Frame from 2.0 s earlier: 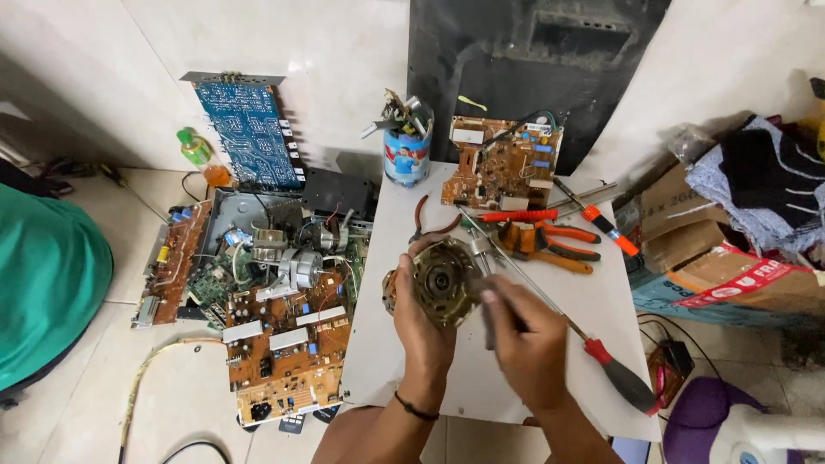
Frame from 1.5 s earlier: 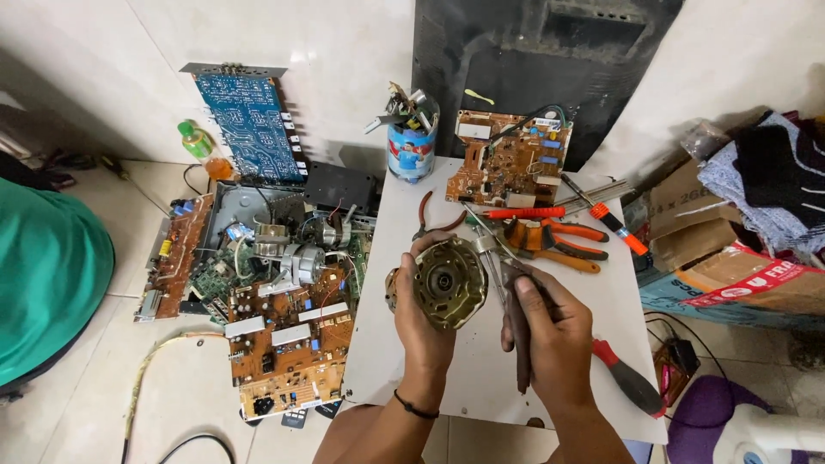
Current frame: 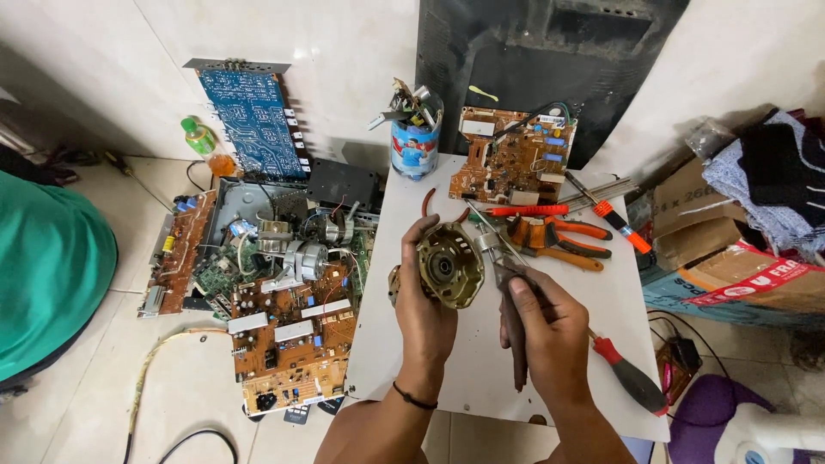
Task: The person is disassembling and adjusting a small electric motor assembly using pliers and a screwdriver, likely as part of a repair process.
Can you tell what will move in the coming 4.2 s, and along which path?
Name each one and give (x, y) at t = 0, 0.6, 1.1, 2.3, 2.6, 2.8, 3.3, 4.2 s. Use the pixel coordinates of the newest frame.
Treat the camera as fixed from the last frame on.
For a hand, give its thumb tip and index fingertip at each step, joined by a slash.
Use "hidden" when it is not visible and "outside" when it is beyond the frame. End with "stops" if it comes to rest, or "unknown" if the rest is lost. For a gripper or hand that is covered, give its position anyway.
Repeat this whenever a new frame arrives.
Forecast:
folded brown sandpaper strip: (514, 325) (491, 317) (469, 341) (478, 328) (469, 344) (469, 342) (471, 344) (511, 296)
left hand: (406, 245)/(435, 219) (404, 253)/(441, 228) (413, 263)/(449, 240) (424, 257)/(449, 236) (419, 256)/(449, 236) (422, 257)/(452, 237) (426, 257)/(454, 236) (429, 259)/(440, 231)
right hand: (515, 286)/(502, 273) (479, 303)/(480, 283) (464, 321)/(459, 298) (474, 312)/(473, 288) (466, 324)/(461, 300) (467, 321)/(464, 295) (468, 320)/(464, 300) (500, 291)/(499, 272)

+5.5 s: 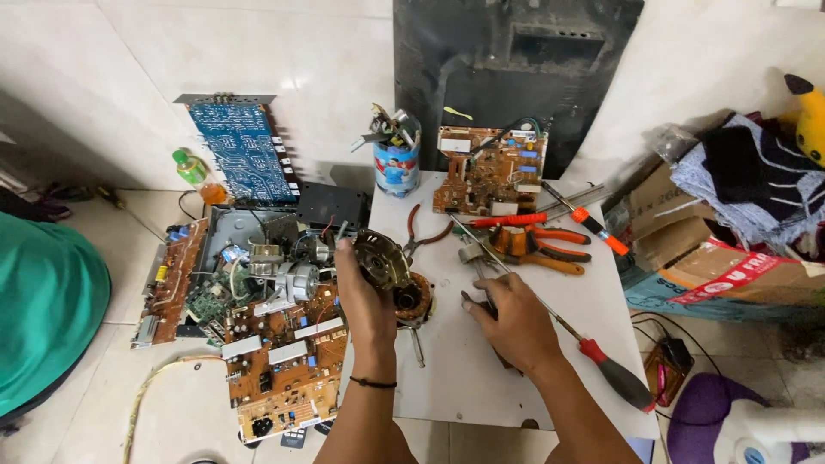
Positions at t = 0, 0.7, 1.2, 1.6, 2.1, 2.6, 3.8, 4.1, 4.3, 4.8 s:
brass-colored motor end cover: (380, 260) (341, 249) (347, 256) (328, 253) (338, 255) (337, 256) (386, 249) (439, 267) (478, 258) (585, 268)
motor stator with copper windings: (410, 299) (410, 299) (410, 299) (410, 299) (411, 290) (424, 285) (413, 297) (393, 289) (393, 289) (423, 293)
left hand: (341, 234)/(355, 232) (328, 245)/(362, 236) (321, 240)/(339, 233) (304, 249)/(331, 225) (306, 251)/(328, 237) (302, 254)/(318, 243) (354, 219)/(366, 225) (438, 238)/(428, 227) (454, 248)/(446, 225) (422, 319)/(419, 260)
right hand: (473, 306)/(479, 288) (487, 267)/(488, 258) (434, 241)/(418, 218) (439, 247)/(417, 225) (412, 284)/(419, 256) (438, 274)/(434, 263) (428, 278)/(437, 279) (434, 325)/(447, 227) (465, 303)/(473, 229) (557, 279)/(610, 260)

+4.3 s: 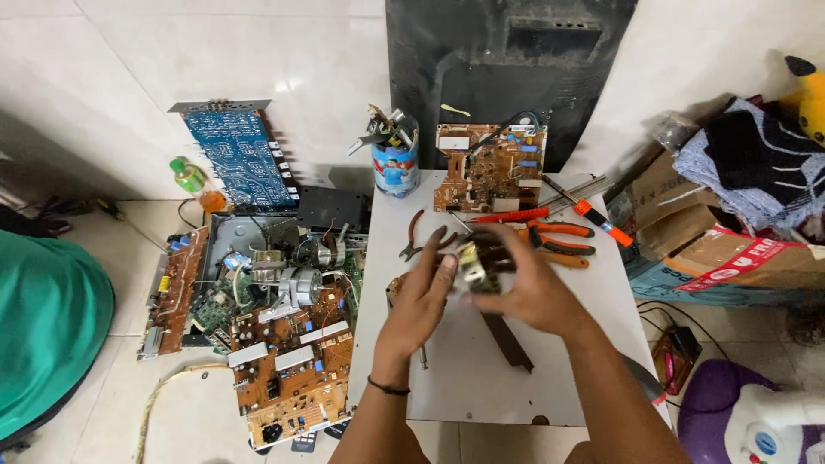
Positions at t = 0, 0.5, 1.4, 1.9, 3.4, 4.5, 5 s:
brass-colored motor end cover: (480, 262) (592, 264) (631, 300) stops
motor stator with copper windings: (394, 291) (425, 294) (472, 263) (442, 280) (469, 283) stops
spool of copper wire: (521, 236) (521, 236) (507, 235) (533, 223) (464, 214) (442, 190) (436, 190)
left hand: (455, 248)/(446, 225) (425, 321)/(420, 261) (477, 290)/(473, 239) (440, 310)/(450, 256) (456, 185)/(467, 197) (425, 164)/(439, 171) (423, 173)/(434, 173)
right hand: (467, 303)/(473, 228) (560, 275)/(612, 254) (519, 250)/(520, 227) (545, 229)/(548, 215) (561, 170)/(556, 160) (515, 235)/(509, 230) (593, 167)/(589, 149)

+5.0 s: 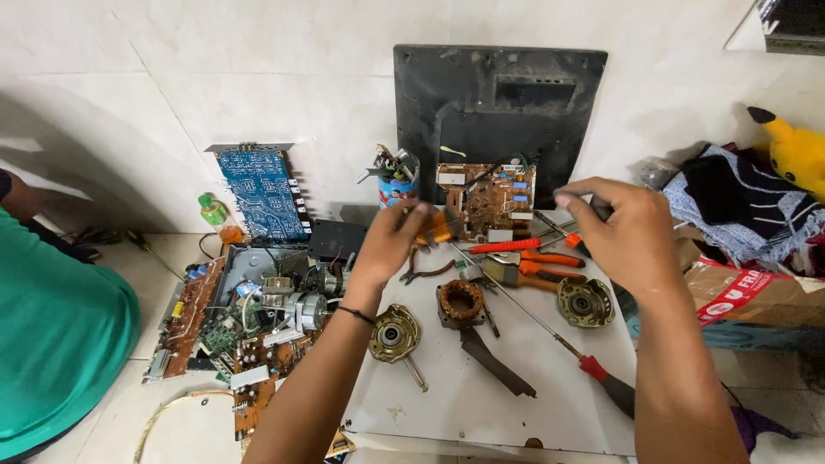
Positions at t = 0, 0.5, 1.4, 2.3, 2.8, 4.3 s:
spool of copper wire: (434, 226) (396, 189) (428, 216) (426, 232) (424, 258) (443, 235)
left hand: (423, 210)/(434, 211) (371, 182)/(383, 174) (400, 189)/(420, 184) (426, 203)/(407, 243) (432, 216)/(403, 255) (445, 206)/(448, 229)
right hand: (568, 206)/(565, 190) (537, 300)/(529, 301) (638, 173)/(624, 173) (687, 203)/(664, 195) (640, 215)/(651, 217) (548, 208)/(545, 208)

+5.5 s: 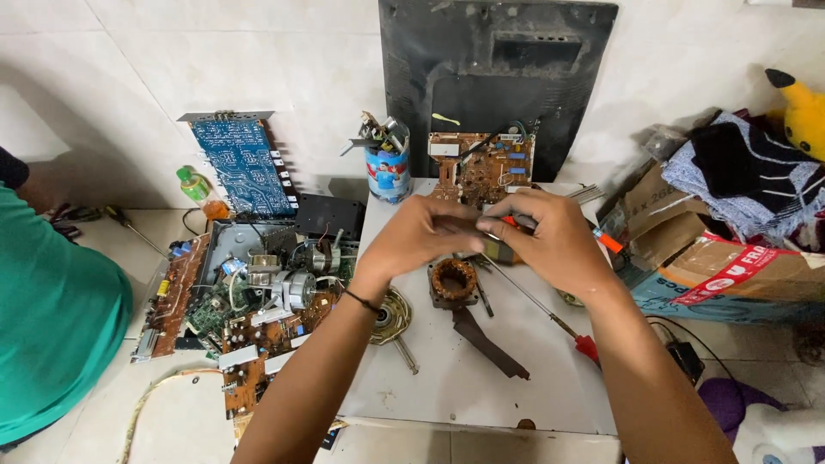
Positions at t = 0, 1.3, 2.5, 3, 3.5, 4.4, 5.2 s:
spool of copper wire: (451, 229) (418, 247) stops
left hand: (485, 241)/(482, 229) (442, 290)/(447, 280) (442, 301)/(445, 289) (443, 302)/(444, 289) (443, 303)/(445, 289) (443, 302)/(445, 289) (457, 301)/(455, 290)
right hand: (487, 228)/(485, 222) (481, 282)/(482, 274) (482, 288)/(485, 294) (479, 287)/(482, 290) (478, 291)/(483, 294) (476, 292)/(479, 289) (472, 294)/(484, 294)

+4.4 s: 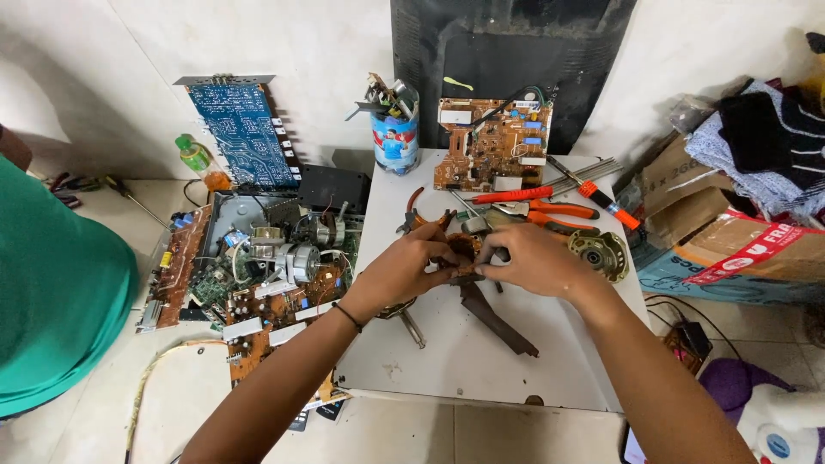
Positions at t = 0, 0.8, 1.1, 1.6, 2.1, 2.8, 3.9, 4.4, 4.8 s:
left hand: (451, 277)/(454, 264) (465, 276)/(464, 265) (465, 272)/(463, 262) (472, 270)/(466, 263) (466, 282)/(460, 260) (468, 280)/(472, 267) stops
right hand: (486, 267)/(489, 264) (482, 269)/(494, 269) (481, 267)/(491, 269) (485, 270)/(489, 265) (484, 267)/(490, 262) (483, 267)/(476, 252) (486, 262)/(488, 262) (483, 283)/(483, 284) (482, 273)/(481, 268)

